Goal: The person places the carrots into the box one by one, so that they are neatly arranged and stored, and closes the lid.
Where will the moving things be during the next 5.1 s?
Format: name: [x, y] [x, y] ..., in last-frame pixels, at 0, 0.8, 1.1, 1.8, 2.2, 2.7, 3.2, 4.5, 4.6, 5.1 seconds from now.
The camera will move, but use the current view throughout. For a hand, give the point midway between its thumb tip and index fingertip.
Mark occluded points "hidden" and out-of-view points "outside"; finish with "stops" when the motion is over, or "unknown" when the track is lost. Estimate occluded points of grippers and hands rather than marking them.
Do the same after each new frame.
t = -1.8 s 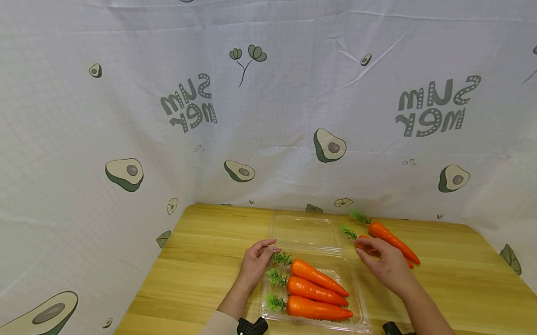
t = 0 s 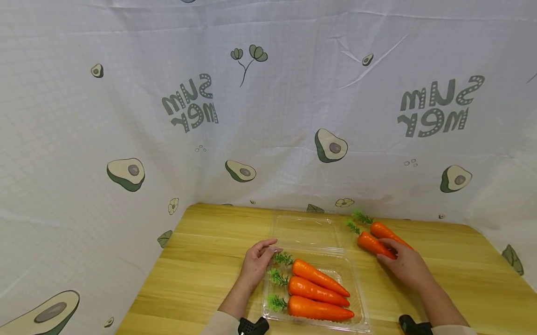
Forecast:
orange toy carrot with green top: [378, 247] [372, 239] [368, 238] [357, 243] [351, 247] [339, 259] [326, 277] [316, 292] stops
right hand: [389, 250] [384, 244] [379, 245] [370, 249] [363, 253] [351, 265] [336, 282] [325, 298] [326, 297] [343, 281]

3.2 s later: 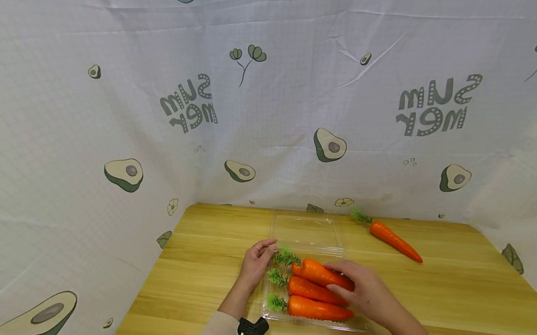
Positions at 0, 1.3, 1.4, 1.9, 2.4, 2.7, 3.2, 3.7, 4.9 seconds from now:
orange toy carrot with green top: [326, 276] [316, 292] stops
right hand: [335, 281] [324, 298] [326, 296] [343, 280] [365, 264] [375, 258] [388, 254] [397, 248] [415, 249]

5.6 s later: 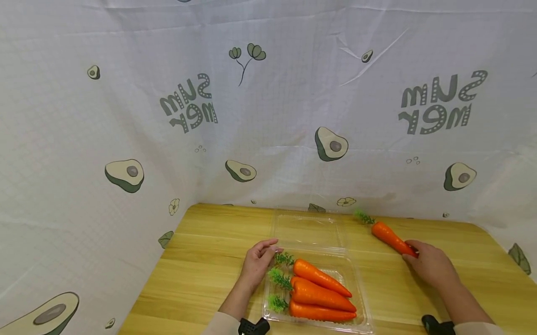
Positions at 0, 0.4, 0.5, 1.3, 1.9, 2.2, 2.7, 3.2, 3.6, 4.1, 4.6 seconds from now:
orange toy carrot with green top: [394, 239] [392, 237] [390, 235] [376, 234] [365, 236] [359, 238] [346, 244] [336, 252] [328, 258] [321, 270] [317, 275]
right hand: [418, 252] [415, 250] [413, 249] [400, 249] [387, 252] [381, 256] [369, 261] [360, 268] [352, 272] [343, 281] [340, 286]

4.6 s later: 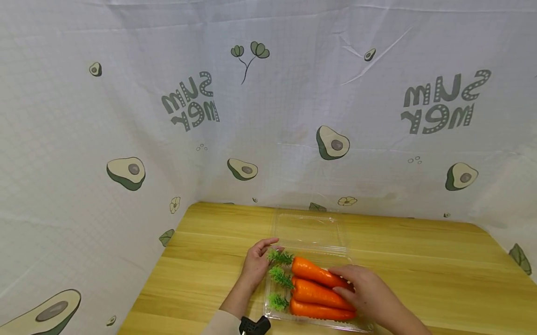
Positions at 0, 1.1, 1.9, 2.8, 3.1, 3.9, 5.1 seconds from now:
clear plastic clamshell box: [316, 276] [316, 276] [315, 278] [313, 278] [313, 279] [312, 272] [310, 255]
left hand: [289, 245] [287, 244] [284, 242] [286, 245] [286, 246] [284, 244] [282, 228]
right hand: [341, 285] [359, 258] [361, 255] [363, 255] [364, 257] [361, 256] [356, 238]

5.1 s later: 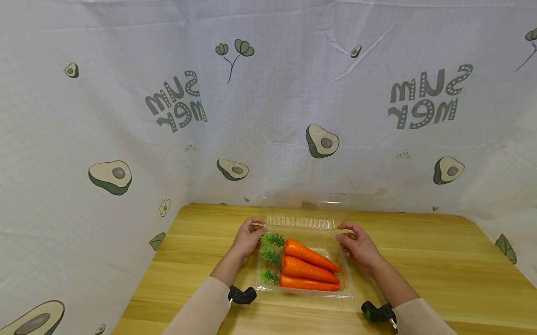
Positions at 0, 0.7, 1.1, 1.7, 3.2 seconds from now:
left hand: [275, 228] [272, 227] [273, 228] [270, 235] [270, 267]
right hand: [348, 234] [348, 235] [353, 233] [360, 248] [356, 271]

